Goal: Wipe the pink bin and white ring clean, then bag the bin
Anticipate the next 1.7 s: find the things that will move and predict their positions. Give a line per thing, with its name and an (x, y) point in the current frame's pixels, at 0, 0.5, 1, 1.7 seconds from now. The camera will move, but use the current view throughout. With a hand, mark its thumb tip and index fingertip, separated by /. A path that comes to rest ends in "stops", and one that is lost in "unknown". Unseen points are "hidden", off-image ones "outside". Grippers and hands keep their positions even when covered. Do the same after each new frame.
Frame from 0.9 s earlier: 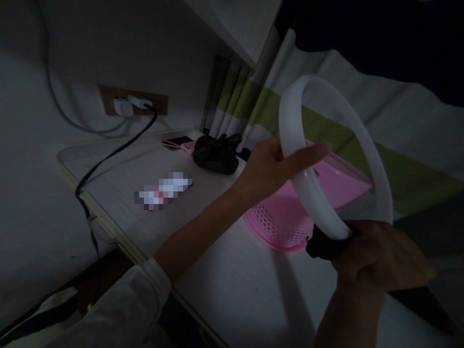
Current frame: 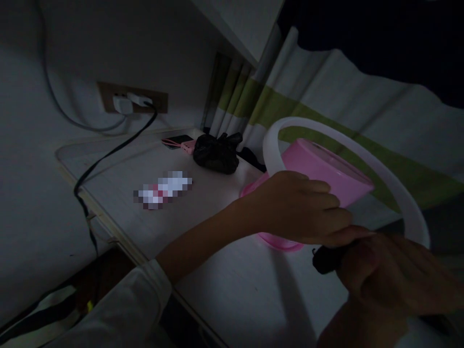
white plastic ring: (345, 189) (350, 216) (354, 213) (330, 183)
black cloth: (332, 257) (349, 264) (366, 272) (336, 230)
left hand: (372, 242)/(319, 227) (338, 197)/(287, 209) (385, 274)/(331, 233) (359, 203)/(308, 198)

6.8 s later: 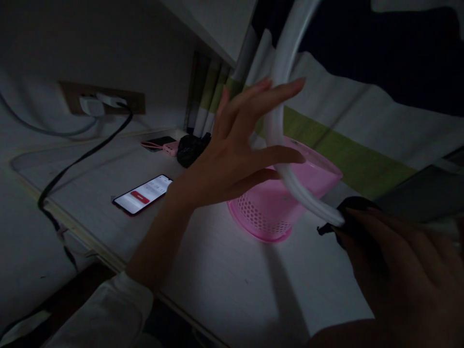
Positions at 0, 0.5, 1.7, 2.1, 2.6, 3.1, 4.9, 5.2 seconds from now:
white plastic ring: (366, 111) (384, 116) (356, 111) (357, 116) (341, 110) (356, 113) (397, 94) (418, 97)
black cloth: (354, 222) (349, 236) (331, 206) (318, 212) (331, 199) (338, 200) (320, 197) (311, 209)
left hand: (281, 172)/(299, 155) (322, 211)/(371, 206) (314, 180)/(341, 167) (303, 191)/(317, 191) (293, 185)/(297, 173) (299, 185)/(320, 164) (293, 148)/(292, 50) (308, 156)/(324, 146)
right hand: (345, 230)/(352, 209) (340, 226)/(358, 213) (325, 209)/(334, 194) (310, 213)/(322, 195) (319, 209)/(330, 195) (325, 205)/(338, 194) (309, 200)/(325, 188) (321, 205)/(320, 189)

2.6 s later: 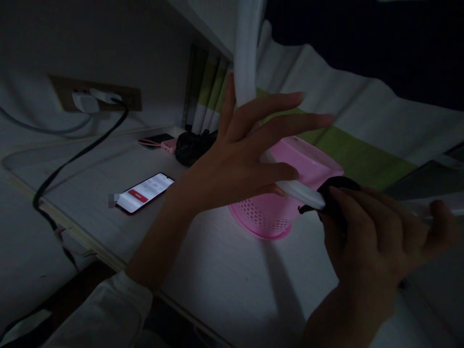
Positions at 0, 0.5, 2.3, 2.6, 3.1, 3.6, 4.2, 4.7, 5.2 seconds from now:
white plastic ring: (348, 102) (364, 104) (414, 80) (433, 84) (301, 126) (346, 122) (331, 71) (394, 81) (325, 101)
black cloth: (335, 196) (342, 197) (322, 194) (314, 206) (283, 210) (332, 216) (315, 202) (345, 210) (321, 213)
left hand: (296, 182)/(300, 170) (302, 182)/(325, 160) (298, 141)/(300, 25) (313, 151)/(329, 141) (263, 84)/(268, 143) (330, 195)/(329, 178) (284, 72)/(295, 101) (339, 209)/(352, 192) (284, 106)/(307, 107)
right hand: (322, 206)/(334, 192) (328, 202)/(342, 191) (311, 197)/(328, 184) (325, 203)/(323, 185) (269, 210)/(285, 194) (334, 219)/(337, 198) (301, 216)/(309, 194) (333, 210)/(344, 193) (324, 222)/(323, 198)

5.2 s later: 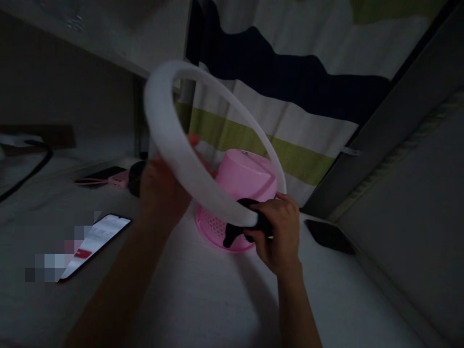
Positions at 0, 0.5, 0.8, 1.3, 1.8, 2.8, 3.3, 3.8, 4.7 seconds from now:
white plastic ring: (215, 145) (231, 119) (213, 104) (251, 114) (207, 155) (225, 138) (217, 111) (256, 114) (266, 116)
black cloth: (246, 222) (240, 229) (233, 207) (256, 217) (235, 221) (243, 219) (237, 212) (249, 216) (249, 215)
left hand: (162, 166)/(195, 156) (204, 199)/(222, 176) (93, 130)/(140, 112) (243, 224)/(256, 214) (141, 136)/(176, 144) (191, 206)/(213, 173) (153, 188)/(180, 173) (237, 225)/(245, 198) (234, 227)/(250, 199)
right hand: (246, 230)/(249, 208) (244, 231)/(248, 210) (231, 225)/(235, 209) (249, 218)/(258, 207) (233, 226)/(240, 205) (240, 221)/(248, 203) (232, 228)/(238, 209) (241, 221)/(252, 202) (243, 220)/(252, 205)

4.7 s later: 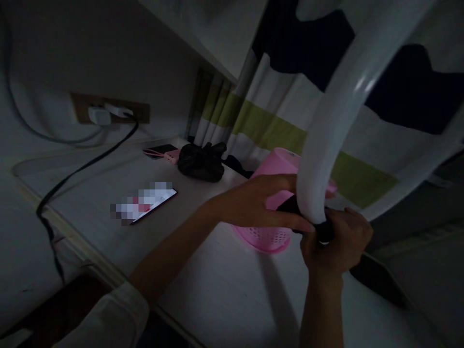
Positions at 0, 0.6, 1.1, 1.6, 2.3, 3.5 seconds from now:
white plastic ring: (384, 111) (358, 107) (355, 118) (361, 123) (300, 128) (335, 142)
black cloth: (308, 219) (292, 221) (298, 226) (288, 233) (288, 224) (319, 234)
left hand: (311, 228)/(336, 204) (301, 193)/(305, 166) (310, 187)/(320, 156) (328, 213)/(335, 182) (253, 122)/(286, 115) (358, 282)/(370, 249)
right hand: (302, 223)/(313, 211) (289, 227)/(303, 210) (287, 230)/(313, 222) (290, 235)/(304, 219) (277, 239)/(293, 223) (317, 234)/(333, 224)

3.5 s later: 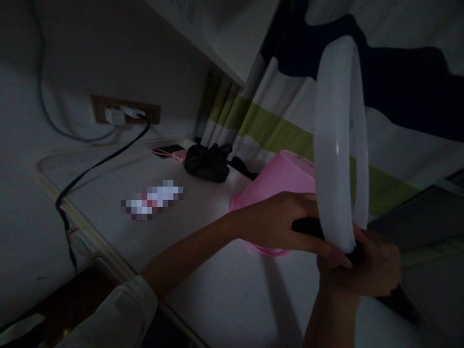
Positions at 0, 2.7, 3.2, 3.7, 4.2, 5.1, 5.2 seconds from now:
white plastic ring: (341, 145) (293, 166) (252, 170) (188, 152) (217, 175) (244, 161) (243, 158)
black cloth: (323, 237) (336, 235) (358, 240) (378, 245) (318, 226) (328, 235) (328, 235)
left hand: (360, 282)/(373, 251) (256, 177)/(260, 187) (160, 86)/(195, 157) (216, 103)/(219, 143) (321, 184)/(306, 189) (314, 238)/(306, 226) (314, 238)/(305, 226)
right hand: (320, 237)/(338, 227) (353, 277)/(331, 235) unknown

